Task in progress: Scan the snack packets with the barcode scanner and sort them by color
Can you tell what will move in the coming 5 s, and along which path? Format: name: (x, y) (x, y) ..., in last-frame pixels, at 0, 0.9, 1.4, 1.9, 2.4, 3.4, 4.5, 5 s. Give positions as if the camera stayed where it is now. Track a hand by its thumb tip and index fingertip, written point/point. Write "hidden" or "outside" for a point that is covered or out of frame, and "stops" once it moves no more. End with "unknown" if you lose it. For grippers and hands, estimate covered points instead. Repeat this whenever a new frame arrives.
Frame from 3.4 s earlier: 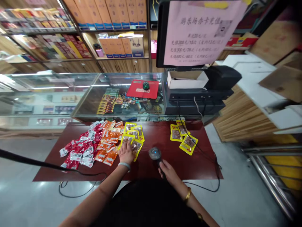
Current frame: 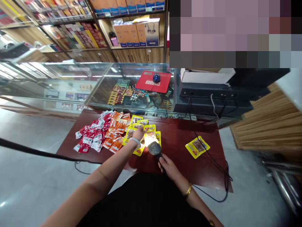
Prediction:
black handheld barcode scanner: (156, 152) (188, 168) (186, 164) (159, 149) (155, 153) (161, 155) (174, 152) (177, 148)
yellow snack packet: (197, 146) (199, 145) (181, 143) (151, 143) (136, 138) (146, 140) (157, 141) (173, 142)
left hand: (147, 130)/(145, 132) (194, 145)/(189, 138) (176, 146)/(173, 142) (148, 148)/(144, 146) (134, 139)/(131, 133) (144, 141)/(138, 138) (152, 143)/(148, 144) (163, 145)/(158, 147)
right hand: (160, 157)/(157, 155) (192, 175)/(186, 172) (191, 171)/(184, 168) (162, 154)/(160, 156) (157, 159)/(157, 159) (164, 160)/(163, 163) (177, 157)/(176, 161) (182, 154)/(179, 160)

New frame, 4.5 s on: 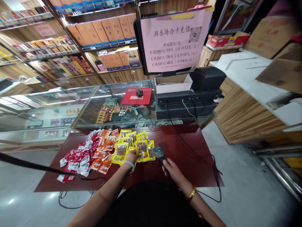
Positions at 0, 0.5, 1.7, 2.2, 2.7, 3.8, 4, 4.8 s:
black handheld barcode scanner: (160, 157) (163, 153) (165, 159) (165, 160) (167, 157) (166, 163) (169, 163) (166, 163)
yellow snack packet: (151, 150) (151, 150) (151, 150) (151, 150) (151, 150) hidden hidden (171, 142)
yellow snack packet: (143, 137) (143, 137) (142, 136) (144, 135) (158, 140) hidden hidden (164, 142)
yellow snack packet: (142, 149) (151, 146) (183, 151) stops
left hand: (142, 154)/(138, 157) (152, 153)/(148, 157) (145, 142)/(139, 141) (146, 140)/(145, 141) (161, 145)/(160, 145) unknown
right hand: (163, 161)/(164, 166) (167, 157)/(166, 163) (169, 164)/(168, 168) (169, 165)/(168, 169) (171, 162)/(169, 166) (171, 168)/(167, 167) (172, 168)/(169, 168) (169, 168)/(167, 169)

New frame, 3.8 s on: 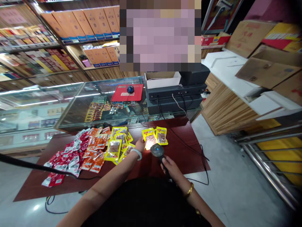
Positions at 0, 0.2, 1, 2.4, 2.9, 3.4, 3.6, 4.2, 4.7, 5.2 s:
black handheld barcode scanner: (159, 154) (161, 154) (158, 155) (160, 156) (135, 157) (138, 158) (144, 157) (160, 162) (143, 158) (134, 163)
yellow snack packet: (128, 151) (128, 151) (131, 154) (170, 137) stops
yellow snack packet: (113, 149) (113, 149) (113, 149) (113, 149) (114, 150) (121, 149) (134, 150) (167, 154) (174, 156) (174, 156)
right hand: (163, 158)/(160, 158) (165, 158)/(162, 159) (161, 158)/(159, 160) (163, 159)/(162, 163) (137, 162)/(139, 165) (140, 162)/(142, 168) (145, 160)/(146, 164) (162, 165)/(162, 170) (144, 161)/(147, 167) (135, 168)/(136, 170)

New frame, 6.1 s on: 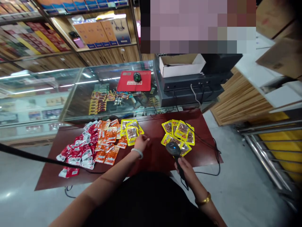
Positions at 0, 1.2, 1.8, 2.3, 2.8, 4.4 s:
black handheld barcode scanner: (175, 154) (173, 154) (176, 152) (171, 154) (173, 149) (170, 150)
yellow snack packet: (132, 134) (156, 146) (166, 139) hidden hidden hidden
yellow snack packet: (135, 127) (135, 127) (133, 127) (157, 137) hidden hidden
yellow snack packet: hidden (138, 132) (138, 132) (137, 132) (156, 138) (164, 135)
yellow snack packet: (126, 125) (126, 125) (126, 125) (126, 125) (126, 125) (147, 131)
left hand: (148, 139)/(145, 138) (157, 145)/(152, 144) (139, 134)/(132, 134) (139, 134)/(136, 135) (154, 144)/(154, 143) (149, 134)/(148, 132)
right hand: (178, 158)/(178, 164) (176, 158)/(174, 163) (179, 156)/(177, 160) (173, 158)/(173, 163) (177, 153)/(175, 157) (173, 154)/(172, 160)

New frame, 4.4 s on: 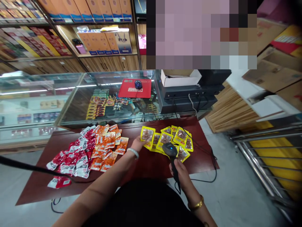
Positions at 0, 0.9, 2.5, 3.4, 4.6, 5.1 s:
black handheld barcode scanner: (171, 155) (187, 153) (137, 148) (133, 149) (140, 148) (137, 150)
yellow snack packet: (148, 137) (167, 140) hidden hidden hidden hidden
orange snack packet: (122, 146) (122, 146) (134, 144) (142, 134) stops
orange snack packet: hidden hidden hidden (100, 139) (128, 145) (128, 145)
left hand: (150, 140)/(148, 138) (166, 144)/(163, 141) (137, 147)/(132, 148) (111, 142)/(104, 142) (121, 140)/(121, 145) (120, 143)/(119, 148)
right hand: (175, 159)/(173, 165) (190, 157)/(188, 162) (140, 152)/(142, 157) (134, 153)/(138, 158) (143, 151)/(144, 159) (139, 153)/(141, 160)

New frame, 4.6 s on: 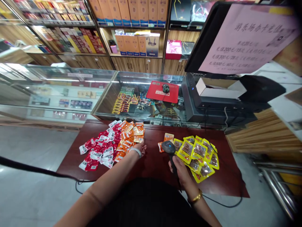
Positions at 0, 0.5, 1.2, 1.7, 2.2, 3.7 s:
black handheld barcode scanner: (170, 152) (167, 153) (174, 160) (176, 158) (173, 157) (169, 157)
orange snack packet: (139, 139) (144, 139) (161, 144) (165, 136) stops
orange snack packet: hidden hidden (140, 129) (140, 127) (144, 133) hidden
left hand: (145, 139)/(145, 144) (144, 142)/(143, 146) (162, 144)/(161, 145) (149, 135)/(145, 130) (153, 144)/(150, 135) unknown
right hand: (174, 156)/(172, 164) (171, 158)/(170, 164) (179, 165)/(178, 171) (179, 163)/(179, 169) (177, 161)/(176, 167) (172, 162)/(171, 166)

